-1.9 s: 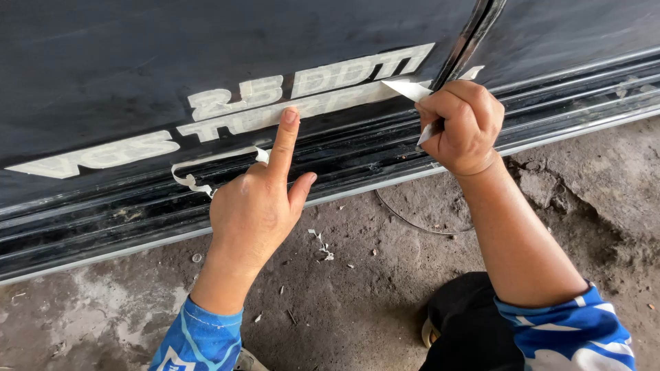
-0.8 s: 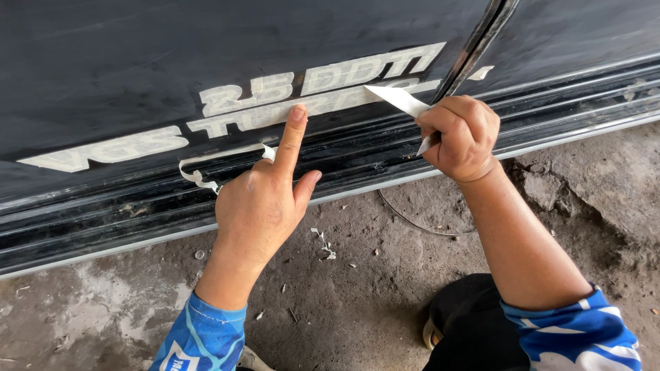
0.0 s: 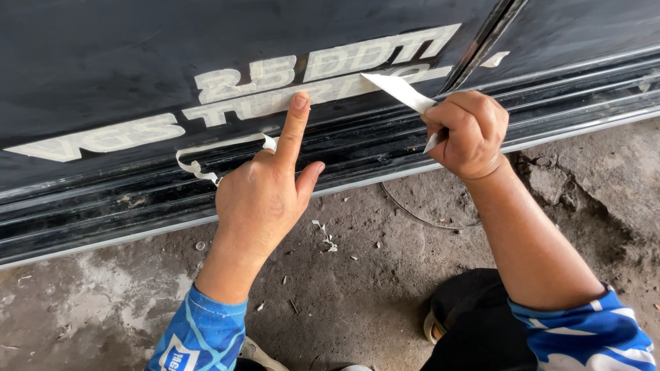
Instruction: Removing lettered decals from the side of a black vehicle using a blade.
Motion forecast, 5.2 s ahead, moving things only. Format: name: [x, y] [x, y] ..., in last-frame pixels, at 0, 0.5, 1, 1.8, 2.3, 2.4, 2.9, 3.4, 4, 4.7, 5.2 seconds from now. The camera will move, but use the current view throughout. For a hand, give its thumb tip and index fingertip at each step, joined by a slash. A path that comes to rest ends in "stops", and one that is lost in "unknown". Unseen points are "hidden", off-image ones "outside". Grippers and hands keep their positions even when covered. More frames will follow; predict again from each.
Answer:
small metal cutter blade: [432, 141] [466, 136] [442, 106] [454, 102] [484, 84] [495, 77] [450, 125] [444, 130] [458, 113] [481, 79] [479, 69]
long strip of white masking tape: [382, 83] [383, 81] [383, 81] [395, 71] [394, 64] [394, 63] [386, 69] [404, 76] [388, 68] [403, 63] [400, 66]
left hand: [323, 168]/[295, 93] [323, 169]/[293, 95] [327, 167]/[298, 88] [325, 154]/[300, 91] [358, 140]/[351, 73] [363, 137]/[361, 67] [368, 137]/[359, 65] [394, 137]/[387, 65] [390, 153]/[399, 103] [381, 126]/[389, 65] [403, 117]/[422, 62]
right hand: [433, 108]/[432, 112] [464, 96]/[468, 105] [395, 101]/[446, 71] [426, 81]/[473, 43] [457, 73]/[463, 65] [459, 60]/[468, 65] [427, 95]/[442, 88] [422, 98]/[436, 91] [439, 82]/[456, 78] [451, 48]/[468, 67] [509, 33]/[512, 60]

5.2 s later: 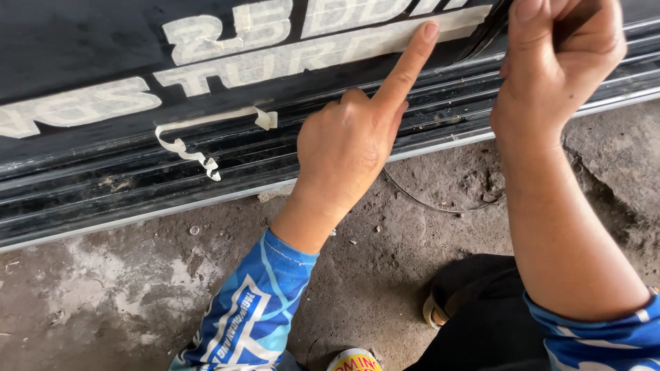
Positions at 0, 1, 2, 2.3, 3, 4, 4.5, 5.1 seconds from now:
small metal cutter blade: [495, 37] [491, 12] [350, 132] [360, 131] [322, 194] [277, 206] [276, 209] [283, 204]
long strip of white masking tape: [402, 36] [376, 59] stops
left hand: [405, 96]/[429, 28] [357, 125]/[329, 48] [301, 239]/[293, 212] [322, 214]/[311, 179] [309, 188]/[310, 187] [272, 196]/[270, 198] [273, 199]/[269, 204] [278, 197]/[276, 200]
right hand: outside/[531, 27] [427, 26]/[492, 30] [352, 123]/[407, 58] [364, 126]/[411, 58] [409, 80]/[409, 84] [427, 60]/[430, 79] [418, 58]/[405, 83] [387, 119]/[390, 77]

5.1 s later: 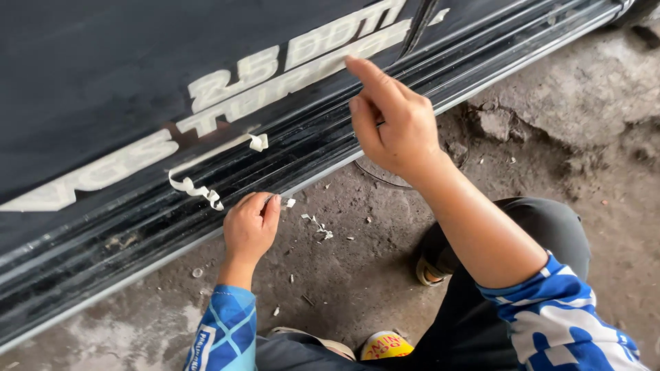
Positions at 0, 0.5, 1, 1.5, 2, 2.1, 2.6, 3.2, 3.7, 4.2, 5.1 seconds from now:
small metal cutter blade: [283, 201] [284, 200] [286, 202] [289, 201] [289, 201] [289, 201] [297, 189] [306, 185] [311, 182] [313, 189] [323, 221]
left hand: [277, 195]/[275, 200] [278, 195]/[276, 197] [280, 197]/[277, 199] [281, 197]/[279, 198] [283, 197]/[280, 199] [283, 197]/[281, 198] [300, 190]/[294, 196] [134, 141]/[108, 134] [151, 139]/[118, 126] [248, 146]/[187, 111] [329, 100]/[336, 52]
right hand: [359, 96]/[354, 64] [380, 43]/[376, 46] [339, 153]/[355, 151] [331, 146]/[351, 145] [315, 144]/[352, 142] [320, 143]/[354, 146] [310, 204]/[312, 200] [315, 197]/[309, 192] [321, 189]/[315, 188] [322, 196]/[323, 192] [339, 219]/[335, 220]

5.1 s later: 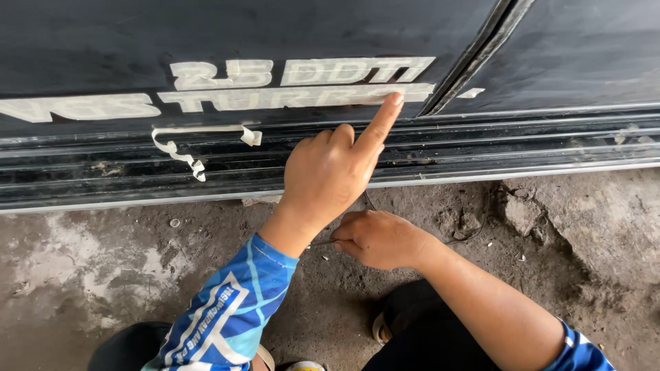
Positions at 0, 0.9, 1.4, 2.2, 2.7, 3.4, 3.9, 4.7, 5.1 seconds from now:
left hand: [375, 137]/[396, 99] [425, 116]/[430, 150] [406, 130]/[401, 124] [442, 86]/[420, 91] [419, 84]/[419, 83] [416, 84]/[421, 79] [426, 88]/[416, 83] [397, 128]/[381, 96] [416, 122]/[417, 85]
right hand: [337, 249]/[334, 246] [343, 247]/[328, 232] [346, 238]/[333, 225] [355, 242]/[341, 235] [344, 250]/[333, 240] [334, 261]/[321, 245] [338, 257]/[332, 245] [346, 244]/[340, 241] [351, 241]/[347, 242]

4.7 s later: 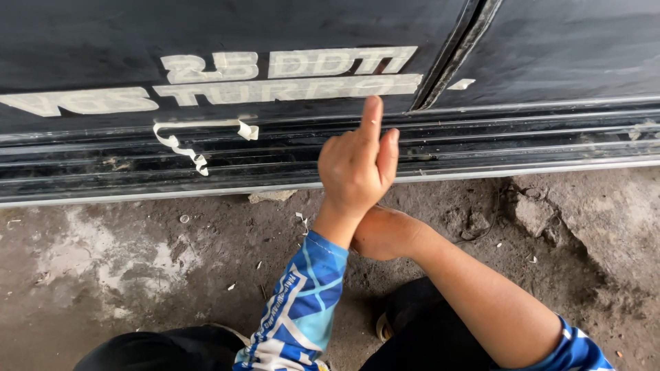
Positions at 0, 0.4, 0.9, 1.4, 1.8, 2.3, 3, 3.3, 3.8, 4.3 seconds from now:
small metal cutter blade: hidden hidden hidden [323, 195] [251, 197] stops
left hand: [394, 129]/[374, 98] [415, 124]/[412, 87] [388, 120]/[394, 122] [305, 200]/[307, 196] [236, 198]/[238, 196] stops
right hand: [349, 245]/[343, 242] [354, 242]/[351, 243] [359, 238]/[355, 233] [368, 171]/[371, 161] [393, 103]/[400, 105] [392, 105]/[399, 112] [396, 99]/[402, 107] stops

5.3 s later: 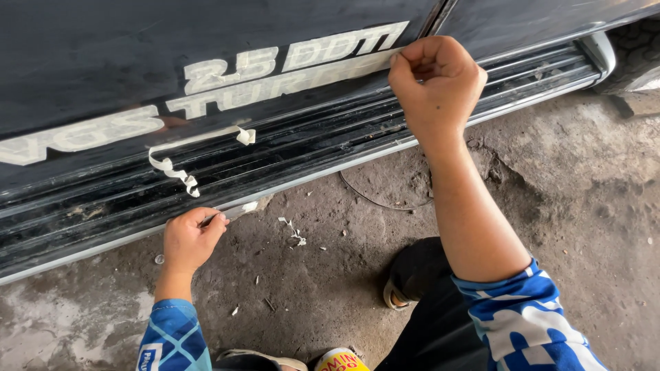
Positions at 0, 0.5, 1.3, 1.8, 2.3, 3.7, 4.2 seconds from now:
small metal cutter blade: [236, 211] [235, 213] [309, 210] [415, 69] [409, 62] stops
left hand: [221, 215]/[223, 216] [220, 217]/[221, 217] [305, 210]/[307, 213] [235, 195]/[231, 192] stops
right hand: [400, 52]/[407, 56] [404, 51]/[404, 59] [311, 221]/[302, 198] [429, 70]/[431, 75] [427, 60]/[433, 62] [433, 62]/[429, 68] [425, 69]/[426, 75]

